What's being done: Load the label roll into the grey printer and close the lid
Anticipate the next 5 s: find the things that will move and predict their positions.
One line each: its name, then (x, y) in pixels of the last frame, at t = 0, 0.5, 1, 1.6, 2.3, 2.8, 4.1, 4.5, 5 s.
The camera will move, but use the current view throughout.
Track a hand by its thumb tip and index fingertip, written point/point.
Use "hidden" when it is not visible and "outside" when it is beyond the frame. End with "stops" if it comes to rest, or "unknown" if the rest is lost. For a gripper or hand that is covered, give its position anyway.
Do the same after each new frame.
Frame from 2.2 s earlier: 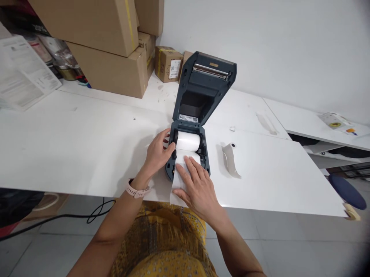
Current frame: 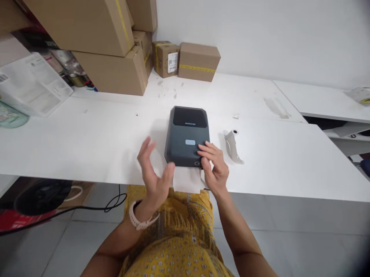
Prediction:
grey label printer with hinged lid: (188, 137) (189, 139) (189, 138) (189, 137) (189, 137) (189, 137) (188, 115) stops
large white label roll: hidden hidden hidden hidden hidden hidden (183, 131) (197, 125) (219, 122)
left hand: (169, 170)/(160, 154) (180, 149)/(171, 135) (181, 183)/(178, 182) (171, 174)/(170, 183) (173, 164)/(166, 143) (169, 161)/(165, 140) (170, 137)/(172, 124) stops
right hand: (204, 159)/(195, 155) (201, 155)/(210, 136) (202, 155)/(211, 136) (197, 158)/(192, 147) (210, 160)/(210, 141) (216, 159)/(212, 139) (181, 141)/(174, 120) (202, 138)/(187, 103) (218, 129)/(213, 106)

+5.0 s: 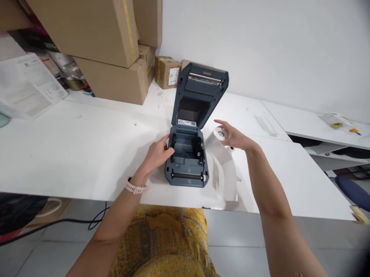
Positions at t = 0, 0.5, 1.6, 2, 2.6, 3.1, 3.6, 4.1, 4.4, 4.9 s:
grey label printer with hinged lid: (190, 129) (190, 129) (190, 129) (190, 129) (190, 129) (190, 129) (190, 129) (190, 129) (190, 128) (188, 153)
small white paper roll: (230, 152) (229, 152) (183, 154) (183, 153) (184, 154) (186, 156) (188, 154) (188, 154) (188, 153) hidden
left hand: (170, 149)/(172, 135) (171, 148)/(172, 135) (174, 149)/(172, 135) (174, 149)/(171, 134) (174, 147)/(172, 132) (185, 162)/(191, 163) (186, 164)/(192, 165) (187, 169)/(189, 171) (195, 212)/(197, 197) (167, 185)/(168, 168)
right hand: (217, 144)/(212, 121) (230, 154)/(226, 143) (183, 155)/(178, 151) (179, 169)/(180, 158) (179, 173)/(181, 134) (183, 172)/(176, 142) (193, 146)/(186, 141) (229, 94)/(239, 67) (237, 62)/(214, 64) (205, 173)/(196, 165)

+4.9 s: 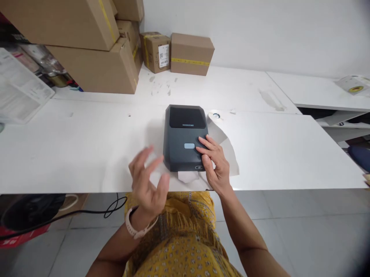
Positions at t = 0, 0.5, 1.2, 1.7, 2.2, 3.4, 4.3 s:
grey label printer with hinged lid: (187, 138) (187, 138) (187, 138) (187, 136) (188, 134) (186, 113) (186, 113)
small white paper roll: hidden hidden hidden hidden hidden (197, 136) (255, 130)
left hand: (165, 172)/(161, 155) (180, 149)/(167, 131) (195, 172)/(195, 192) (147, 139)/(156, 146) (146, 128)/(164, 118) (170, 137)/(166, 112) (170, 135)/(167, 115)
right hand: (204, 156)/(194, 149) (201, 152)/(210, 132) (202, 152)/(210, 133) (186, 154)/(185, 151) (219, 149)/(221, 115) (203, 141)/(188, 131) (258, 133)/(253, 124)

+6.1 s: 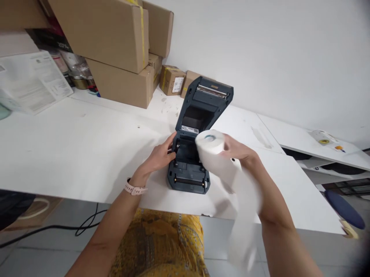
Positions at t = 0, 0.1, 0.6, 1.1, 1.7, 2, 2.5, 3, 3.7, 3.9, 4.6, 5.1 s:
grey label printer with hinged lid: (192, 135) (192, 135) (192, 135) (192, 135) (192, 135) (192, 135) (191, 156) (187, 158) (191, 157) (190, 157) (196, 157) (194, 158)
large white label roll: (210, 148) (194, 152) (189, 150) stops
left hand: (176, 154)/(177, 131) (176, 154)/(177, 131) (175, 155)/(177, 132) (176, 154)/(177, 133) (185, 163)/(178, 140) (186, 195)/(188, 177) (165, 187)/(158, 163) (184, 172)/(174, 153) (186, 207)/(177, 223) (192, 202)/(182, 219) (196, 190)/(183, 157) (185, 191)/(171, 159)
right hand: (210, 154)/(204, 137) (196, 165)/(190, 148) (184, 165)/(179, 148) (176, 200)/(181, 171) (182, 209)/(183, 176) (248, 107)/(245, 88) (220, 185)/(210, 175) (208, 176)/(211, 159) (207, 178)/(211, 159) (207, 177)/(211, 159) (189, 181)/(193, 175) (210, 192)/(212, 167)

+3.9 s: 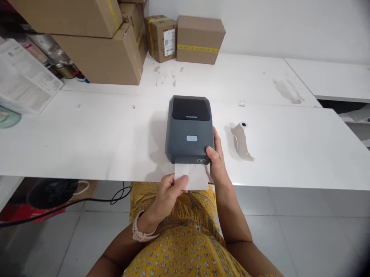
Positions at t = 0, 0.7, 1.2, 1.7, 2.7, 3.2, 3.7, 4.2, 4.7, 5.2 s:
grey label printer with hinged lid: (190, 130) (190, 127) (190, 130) (189, 110) (190, 103) stops
large white label roll: (187, 124) (187, 124) (187, 124) (187, 124) (187, 124) (227, 118) (222, 119) stops
small white paper roll: (240, 129) (240, 129) (240, 129) hidden hidden hidden (241, 127) (190, 126) (183, 132) (183, 132)
left hand: (190, 173)/(184, 188) (194, 161)/(174, 130) (184, 164)/(164, 134) (167, 107)/(162, 100) (170, 130)/(170, 114) (170, 129)/(171, 113) (170, 129)/(172, 113) (170, 129)/(170, 113) (173, 129)/(171, 114) (175, 128)/(171, 113)
right hand: (206, 147)/(212, 127) (183, 154)/(190, 148) (210, 162)/(213, 136) (235, 56)/(232, 29) (186, 136)/(175, 108) (223, 124)/(220, 108) (242, 131)/(237, 120) (192, 133)/(183, 119) (184, 138)/(174, 126) (184, 140)/(175, 123)

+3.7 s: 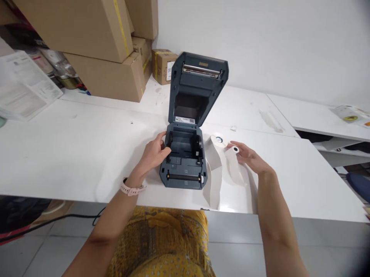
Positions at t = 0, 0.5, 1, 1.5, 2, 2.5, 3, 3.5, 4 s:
small white paper roll: (233, 152) (186, 152) (178, 155) (179, 155) (178, 155) (181, 160) (181, 159) (182, 156) (184, 154)
left hand: (167, 149)/(169, 133) (166, 149)/(168, 133) (169, 149)/(168, 133) (171, 148)/(168, 133) (172, 148)/(168, 133) (183, 159)/(187, 159) (184, 162)/(187, 165) (185, 165)/(189, 166) (187, 201)/(189, 195)
right hand: (234, 155)/(230, 144) (188, 157)/(180, 142) (180, 160)/(171, 147) (179, 163)/(172, 145) (176, 172)/(171, 144) (176, 174)/(173, 141) (176, 175)/(173, 140) (213, 152)/(211, 131) (253, 43)/(214, 61)

